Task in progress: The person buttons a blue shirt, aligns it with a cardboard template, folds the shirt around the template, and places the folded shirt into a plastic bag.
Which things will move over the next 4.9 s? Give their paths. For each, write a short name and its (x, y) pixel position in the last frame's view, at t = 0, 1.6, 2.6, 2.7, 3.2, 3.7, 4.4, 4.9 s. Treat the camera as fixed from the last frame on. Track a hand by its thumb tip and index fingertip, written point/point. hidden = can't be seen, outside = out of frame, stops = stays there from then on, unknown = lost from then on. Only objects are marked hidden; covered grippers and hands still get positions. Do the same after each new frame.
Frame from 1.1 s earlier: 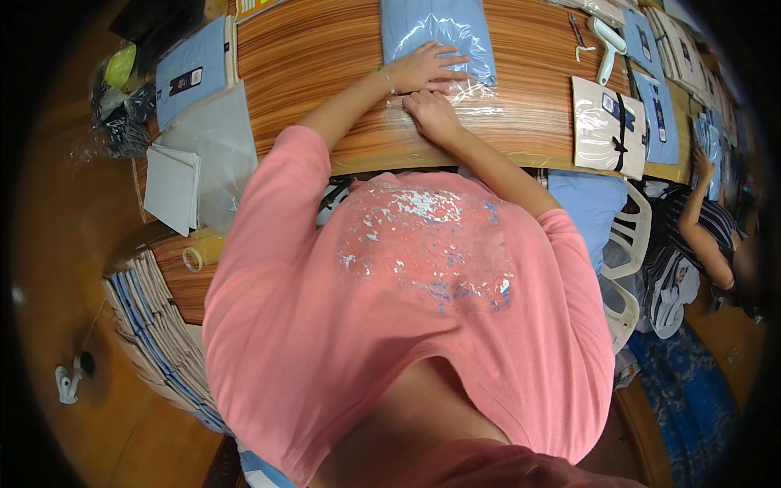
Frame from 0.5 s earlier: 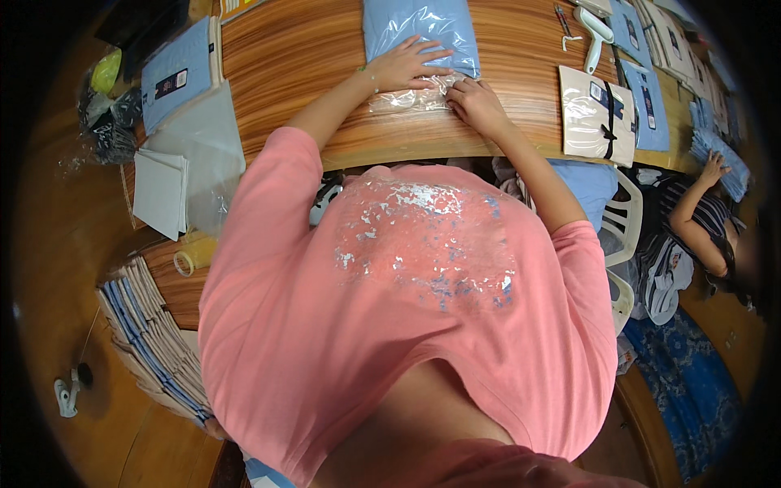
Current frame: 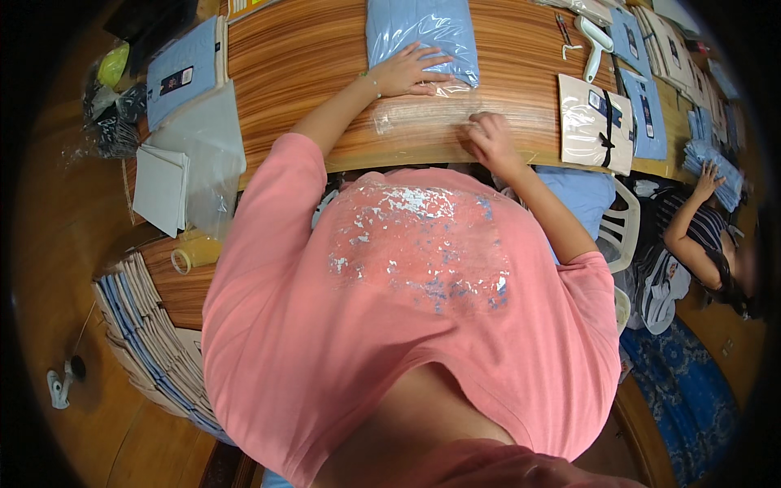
folded blue shirt in clear plastic bag: (421, 34) (414, 30) (416, 29) (417, 29) (413, 27) (413, 27) outside (416, 42)
left hand: (434, 93)/(454, 78) (371, 100)/(377, 89) (365, 44)/(364, 53) (365, 44)/(364, 52) (371, 47)/(361, 45) (368, 52)/(366, 36) (370, 8)/outside outside
right hand: (473, 139)/(465, 125) (484, 93)/(477, 86) (474, 43)/(472, 48) (473, 42)/(472, 48) (463, 45)/(468, 38) (461, 48)/(464, 33) (486, 9)/outside outside

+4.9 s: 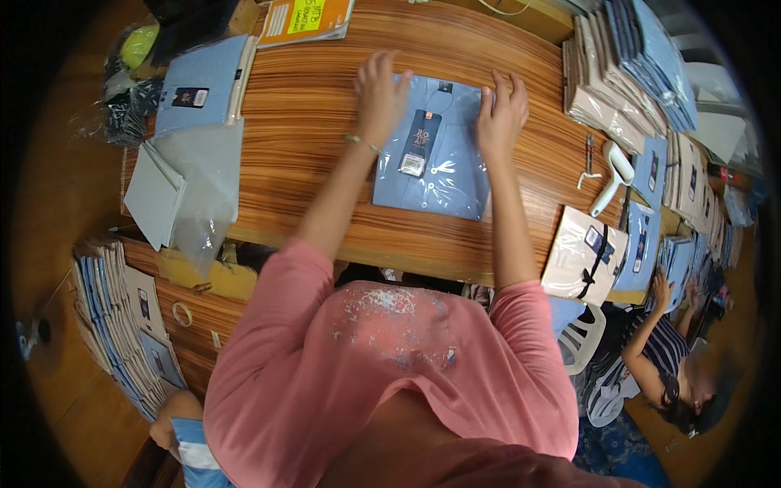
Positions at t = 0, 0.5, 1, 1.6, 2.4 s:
folded blue shirt in clear plastic bag: (434, 145) (435, 133) (439, 138) (440, 147) (401, 190)
left hand: (415, 74)/(398, 53) (451, 103)/(445, 83) (453, 104)/(445, 85) (431, 103)/(431, 77) (326, 151)/(347, 136)
right hand: (483, 88)/(494, 73) (451, 96)/(457, 80) (450, 101)/(454, 86) (468, 101)/(479, 82) (470, 125)/(441, 126)

